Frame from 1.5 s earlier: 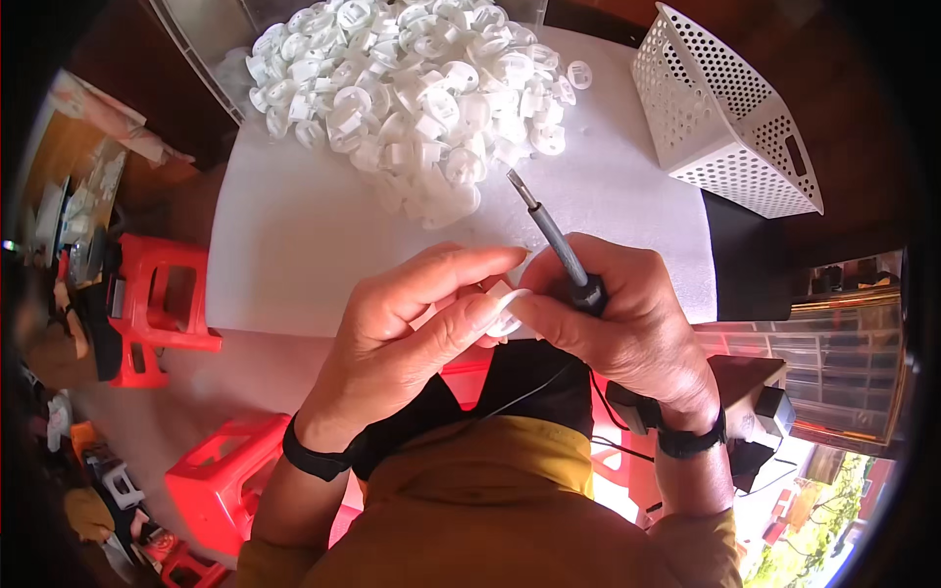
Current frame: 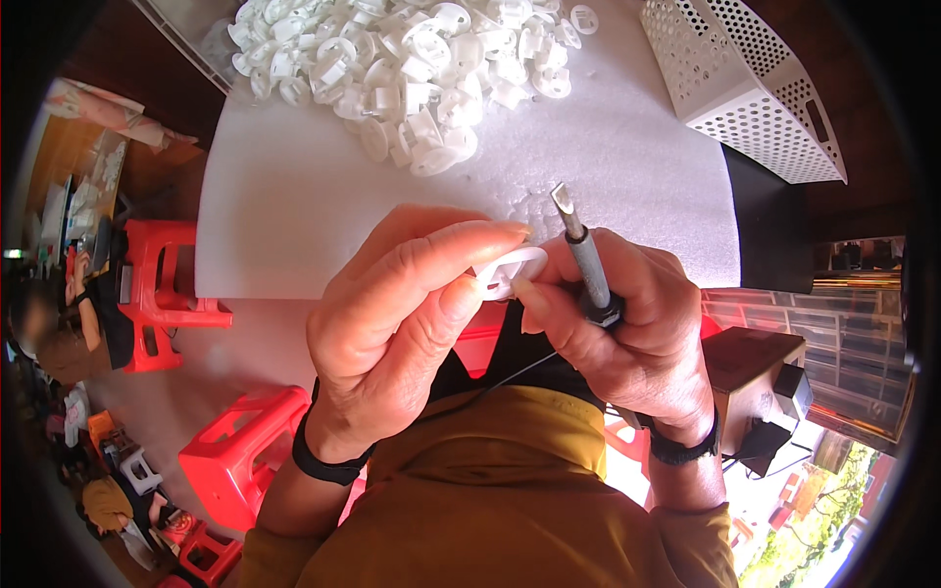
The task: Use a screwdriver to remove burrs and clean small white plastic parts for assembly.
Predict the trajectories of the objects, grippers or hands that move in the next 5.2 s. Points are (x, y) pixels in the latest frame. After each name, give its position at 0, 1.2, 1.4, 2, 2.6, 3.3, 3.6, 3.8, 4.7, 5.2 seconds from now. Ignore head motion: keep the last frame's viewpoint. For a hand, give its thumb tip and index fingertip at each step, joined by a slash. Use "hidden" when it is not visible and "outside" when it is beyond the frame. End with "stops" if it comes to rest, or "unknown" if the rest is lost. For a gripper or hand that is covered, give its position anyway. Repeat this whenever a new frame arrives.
grey and black flathead screwdriver: (593, 276) (571, 297) (572, 297) (549, 297) (522, 314) (579, 260) (567, 257) (552, 257) (551, 301) (550, 290)
small round white plastic part: (509, 273) (519, 262) (518, 264) (496, 271) (483, 264) (492, 277) (491, 275) (484, 277) (467, 224) (469, 221)
left hand: (474, 294)/(494, 234) (476, 265)/(515, 212) (482, 266)/(519, 214) (459, 271)/(497, 242) (468, 269)/(495, 248) (458, 290)/(491, 244) (458, 290)/(486, 241) (455, 286)/(483, 241) (437, 233)/(462, 192) (441, 227)/(467, 190)
right hand: (524, 300)/(539, 284) (539, 278)/(550, 277) (542, 281)/(552, 279) (525, 296)/(534, 286) (521, 306)/(520, 290) (510, 298)/(526, 292) (500, 299)/(509, 281) (492, 299)/(497, 286) (552, 333)/(555, 311) (556, 312)/(562, 301)

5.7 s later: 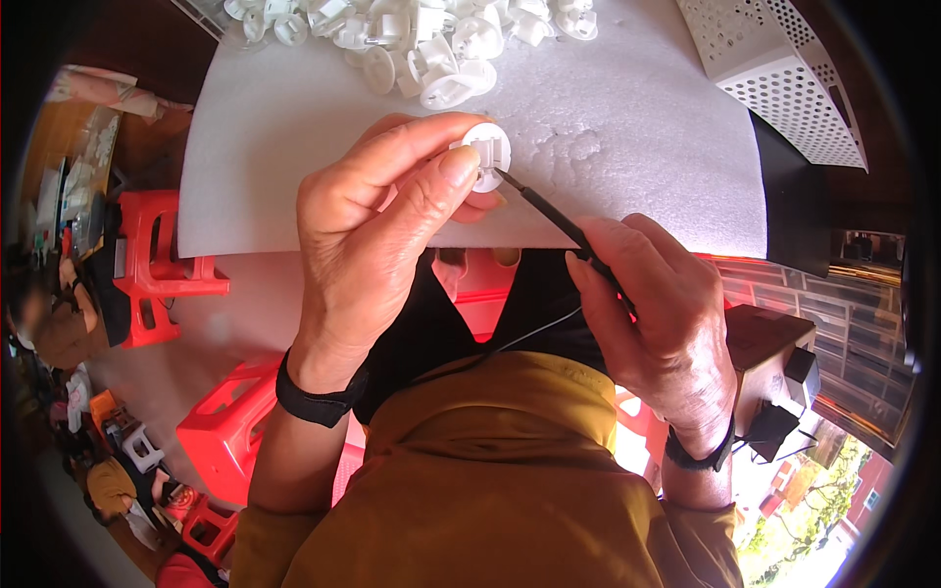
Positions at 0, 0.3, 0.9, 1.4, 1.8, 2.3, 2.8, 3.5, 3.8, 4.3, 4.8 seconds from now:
grey and black flathead screwdriver: (576, 235) (575, 237) (557, 235) (551, 235) (554, 247) (545, 248) (523, 227) (513, 218) (511, 217) (586, 254) (517, 154)
small round white plastic part: (485, 157) (484, 157) (471, 159) (473, 162) (473, 160) (462, 153) (468, 153) (477, 162) (485, 161) (441, 162) (432, 165)
right hand: (594, 262)/(593, 236) (593, 263)/(592, 237) (575, 268)/(572, 236) (565, 267)/(559, 234) (547, 267)/(541, 247) (572, 296)/(563, 249) (561, 286)/(551, 222) (571, 294)/(555, 228) (560, 310)/(557, 255) (578, 289)/(587, 247) (470, 208)/(489, 203)

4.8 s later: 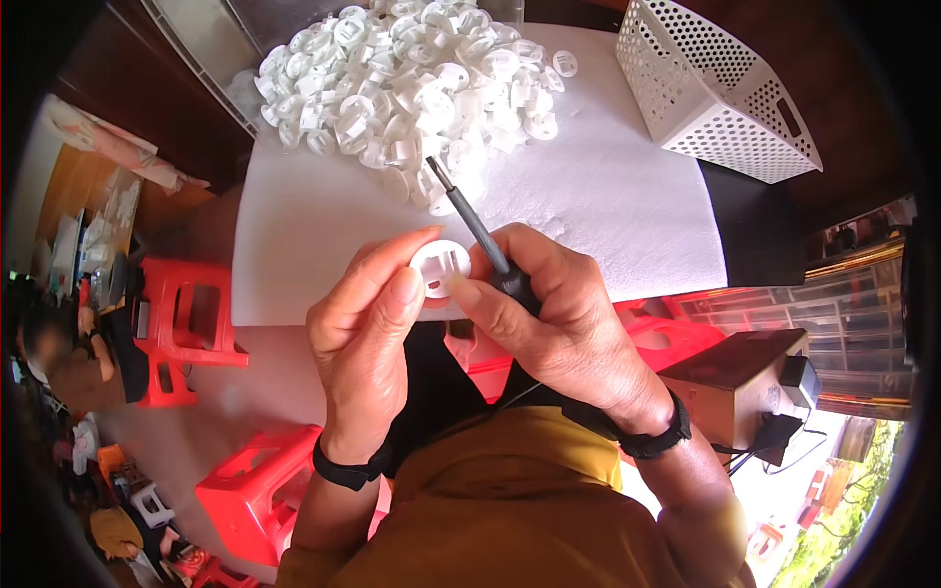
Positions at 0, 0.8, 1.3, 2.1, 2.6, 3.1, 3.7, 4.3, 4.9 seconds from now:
grey and black flathead screwdriver: (494, 254) (778, 95) (505, 115) (498, 359) (551, 259) (552, 270) (546, 278) (540, 282) (523, 279)
left hand: (410, 275)/(428, 233) outside outside (456, 261)/(502, 266) (454, 289)/(486, 242) (455, 314)/(459, 252) (463, 332)/(467, 272) (463, 338)/(464, 278) (458, 329)/(459, 265)
right hand: (466, 294)/(479, 289) (742, 96)/(737, 109) (496, 135)/(515, 139) (519, 325)/(495, 285) (503, 296)/(509, 300) (500, 313)/(506, 309) (492, 331)/(502, 294) (487, 325)/(501, 298) (491, 321)/(494, 300)

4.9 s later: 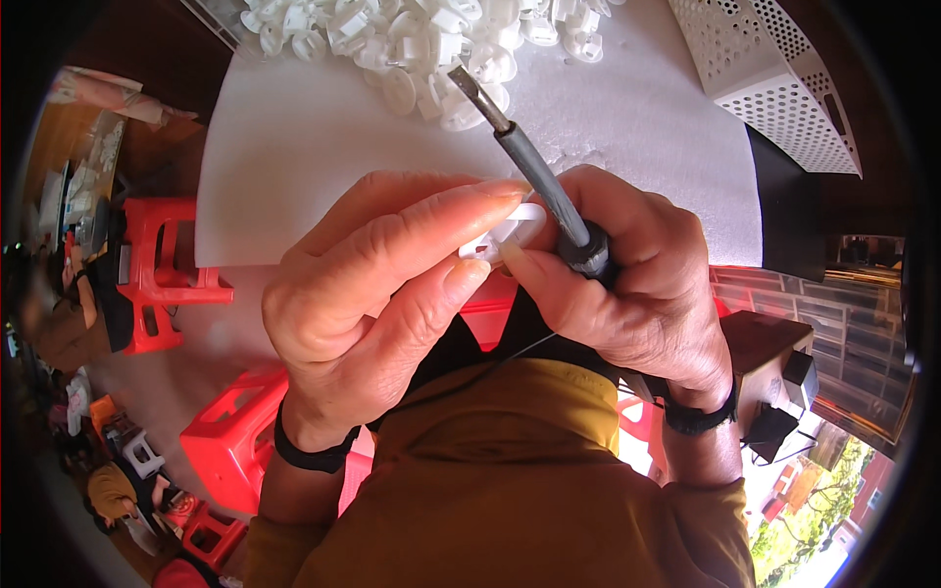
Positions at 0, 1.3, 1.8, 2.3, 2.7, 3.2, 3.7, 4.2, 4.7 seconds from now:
grey and black flathead screwdriver: (566, 218) (577, 254) (528, 269) (581, 242) (592, 235) (551, 264) (554, 265) (592, 221) (568, 201)
small round white plastic part: (503, 234) (534, 249) (510, 237) (515, 250) (513, 258) (489, 250) (502, 251) (520, 240) (515, 229)
left hand: (477, 277)/(487, 187) (501, 237)/(542, 186) (488, 233)/(518, 213) (476, 272)/(509, 212) (474, 270)/(504, 215) (490, 255)/(515, 221) (472, 255)/(504, 220) (487, 247)/(517, 198) (482, 233)/(515, 191)
right hand: (519, 268)/(524, 241) (556, 267)/(571, 261) (538, 275)/(545, 260) (528, 272)/(545, 262) (529, 278)/(546, 266) (529, 271)/(540, 267) (533, 278)/(546, 273) (536, 274)/(539, 251) (517, 251)/(526, 236)

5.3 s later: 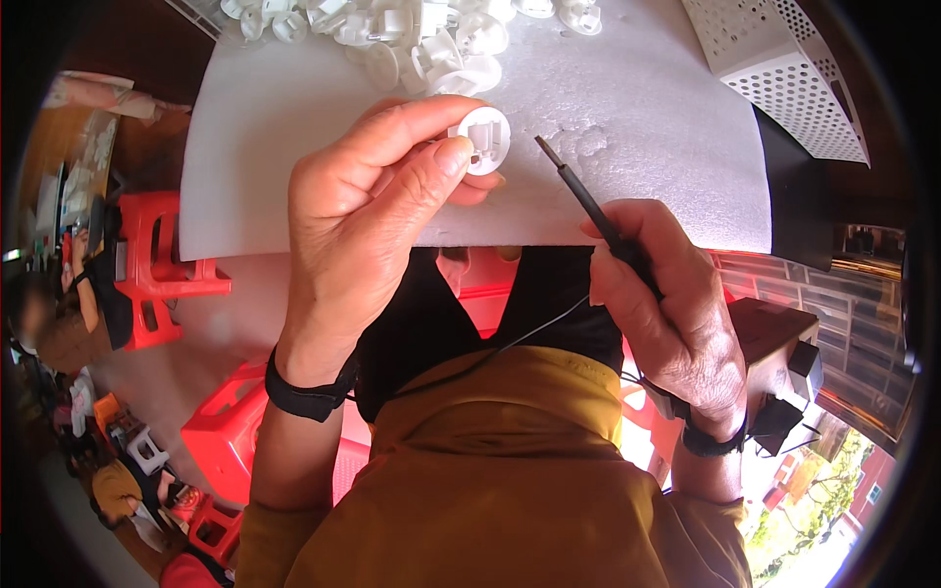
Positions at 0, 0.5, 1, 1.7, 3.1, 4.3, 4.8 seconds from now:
grey and black flathead screwdriver: (603, 223) (583, 233) (572, 231) (556, 228) (544, 226) hidden (526, 47)
small round white plastic part: (481, 141) (488, 144) (483, 143) (469, 147) (451, 140) hidden hidden
left hand: (450, 146)/(479, 109) (472, 149)/(486, 117) (456, 148)/(480, 114) (434, 151)/(466, 116) (413, 142)/(442, 106) (469, 176)/(496, 125) (454, 177)/(481, 149)

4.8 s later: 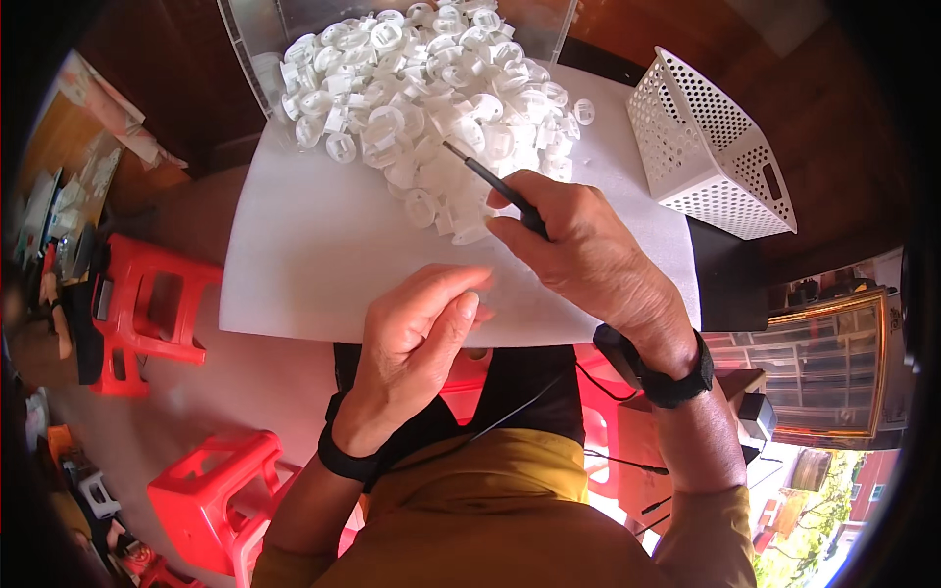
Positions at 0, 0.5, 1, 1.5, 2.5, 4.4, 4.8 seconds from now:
grey and black flathead screwdriver: (520, 203) (516, 217) (588, 235) (597, 255) (597, 303) (564, 320) (560, 325)
small round white plastic part: (470, 232) (474, 231) (529, 254) (545, 300) (538, 313) (522, 306) (518, 315)
left hand: (471, 298)/(486, 277) (458, 282)/(464, 260) (495, 290)/(481, 231) (520, 291)/(529, 270) (520, 337)/(524, 282) (503, 314)/(517, 269) (498, 313)/(521, 268)
right hand: (502, 218)/(509, 208) (501, 231)/(518, 230) (549, 254)/(557, 274) (554, 280)/(556, 290) (550, 329)/(552, 318) (537, 320)/(548, 318) (537, 325)/(544, 320)

